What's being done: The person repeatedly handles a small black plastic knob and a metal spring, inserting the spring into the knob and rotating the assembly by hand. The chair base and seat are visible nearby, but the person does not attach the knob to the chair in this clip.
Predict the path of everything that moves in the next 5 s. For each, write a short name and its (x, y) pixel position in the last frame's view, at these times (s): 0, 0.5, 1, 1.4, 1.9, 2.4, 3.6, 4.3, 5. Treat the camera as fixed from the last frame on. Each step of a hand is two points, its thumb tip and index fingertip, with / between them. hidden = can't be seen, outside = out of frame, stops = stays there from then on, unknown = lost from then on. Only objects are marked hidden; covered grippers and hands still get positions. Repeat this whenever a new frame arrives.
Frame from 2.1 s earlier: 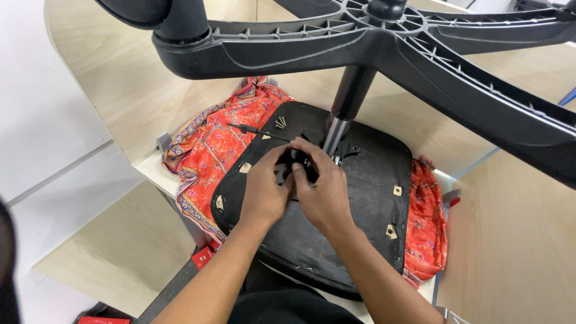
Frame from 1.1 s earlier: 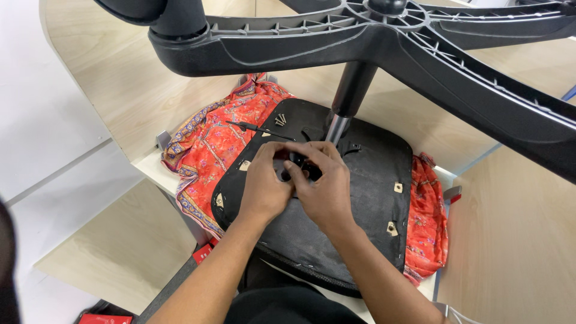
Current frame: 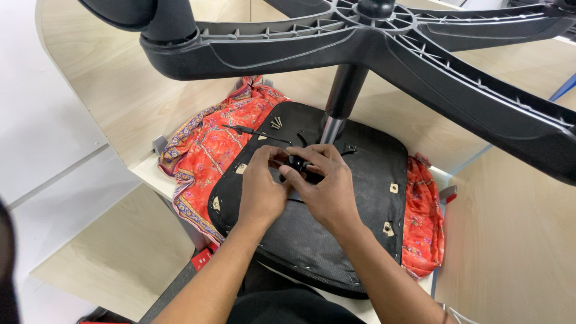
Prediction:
left hand: (295, 174)/(283, 156) (299, 171)/(288, 153) (295, 171)/(291, 143) (298, 171)/(292, 145) (296, 172)/(289, 151) (294, 173)/(285, 156) (296, 174)/(287, 151) (295, 168)/(291, 142) (293, 167)/(289, 136)
right hand: (288, 171)/(291, 150) (296, 168)/(296, 153) (295, 166)/(291, 144) (295, 160)/(292, 137) (294, 160)/(294, 141) (290, 170)/(292, 152) (289, 165)/(290, 149) (290, 163)/(295, 140) (287, 162)/(286, 142)

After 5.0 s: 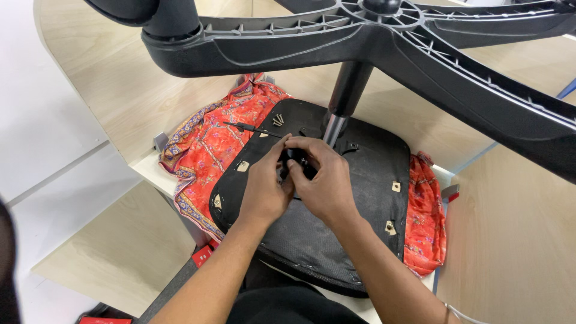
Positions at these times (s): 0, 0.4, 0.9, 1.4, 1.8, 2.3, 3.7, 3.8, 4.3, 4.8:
black-handled screwdriver: (291, 159) (292, 156) (294, 162) (293, 155) (293, 155) (297, 162) (244, 165) stops
left hand: (294, 166)/(291, 134) (294, 165)/(288, 139) (294, 171)/(282, 149) (297, 166)/(291, 139) (296, 166)/(290, 139) (295, 169)/(283, 153) (257, 159)/(247, 160) (257, 159)/(248, 161) stops
right hand: (288, 160)/(288, 140) (289, 155)/(292, 137) (287, 166)/(288, 149) (298, 156)/(293, 133) (294, 156)/(289, 134) (290, 165)/(292, 147) (276, 192)/(283, 186) (276, 191)/(282, 188) (279, 190)/(285, 191) (281, 188)/(284, 195)

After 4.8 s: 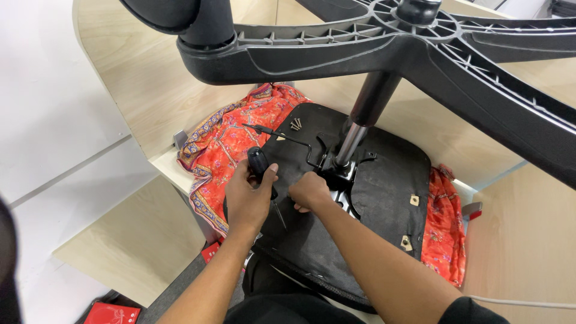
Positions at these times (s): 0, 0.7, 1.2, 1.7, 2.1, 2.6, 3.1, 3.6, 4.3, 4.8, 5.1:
black-handled screwdriver: (262, 170) (262, 168) (261, 165) (269, 166) (295, 161) (336, 170) (383, 184) (399, 190) (392, 177) (379, 180) (382, 180)
metal screw: hidden (303, 135) (303, 135) (293, 127) stops
black five-legged chair base with casters: (412, 31) (412, 31) (412, 31) (412, 31) (412, 31) (412, 31) (412, 31) (433, 18) (407, 26) (412, 30) (412, 30)
left hand: (275, 167)/(266, 167) (276, 164)/(266, 163) (274, 163)/(263, 163) (283, 165)/(272, 166) (298, 175)/(290, 152) (319, 188)/(331, 162) (434, 116)/(430, 122) (492, 84)/(484, 105) (459, 88)/(457, 103) (361, 162)/(373, 158) (363, 162)/(376, 158)
right hand: (294, 191)/(297, 199) (304, 139)/(304, 134) (306, 141)/(305, 137) (310, 151)/(307, 149) (289, 163)/(295, 153) (329, 176)/(336, 148) (379, 180)/(391, 156) (401, 180)/(409, 157) (384, 184)/(393, 157) (375, 185)/(383, 159) (379, 184)/(386, 158)

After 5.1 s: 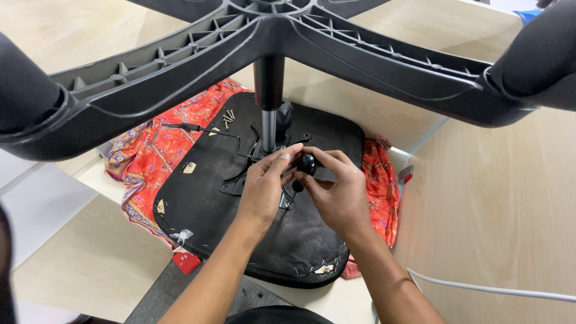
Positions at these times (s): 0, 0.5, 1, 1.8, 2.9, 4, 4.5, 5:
left hand: (285, 153)/(301, 145) (286, 156)/(297, 144) (294, 161)/(297, 154) (298, 161)/(301, 142) (309, 166)/(301, 149) (297, 165)/(300, 143) (300, 169)/(298, 147) (304, 169)/(294, 141)

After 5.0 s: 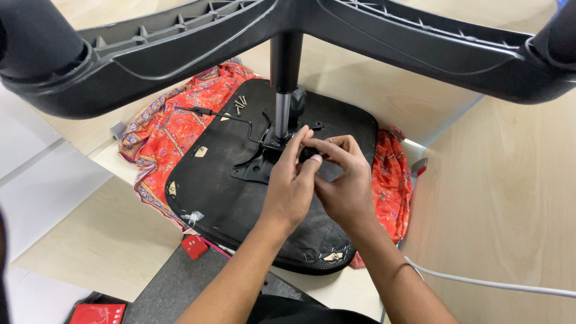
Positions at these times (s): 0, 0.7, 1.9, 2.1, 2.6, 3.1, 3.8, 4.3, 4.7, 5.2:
left hand: (318, 158)/(308, 130) (314, 154)/(307, 131) (324, 160)/(308, 142) (315, 159)/(309, 138) (313, 153)/(304, 136) (310, 157)/(306, 139) (309, 160)/(304, 138) (316, 160)/(298, 148) (311, 158)/(301, 142) (312, 158)/(304, 144)

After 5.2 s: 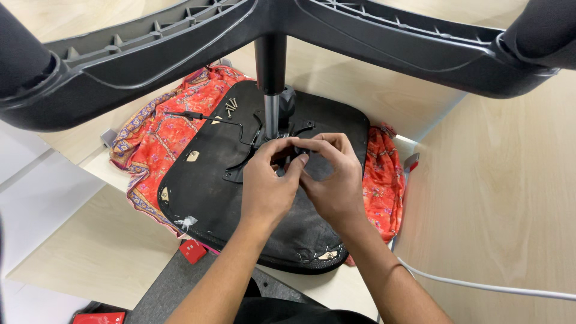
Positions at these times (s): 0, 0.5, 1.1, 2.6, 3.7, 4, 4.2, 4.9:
left hand: (303, 156)/(295, 142) (304, 153)/(297, 140) (309, 158)/(290, 141) (307, 157)/(293, 145) (313, 156)/(296, 143) (314, 159)/(301, 146) (318, 153)/(303, 139) (310, 152)/(304, 139)

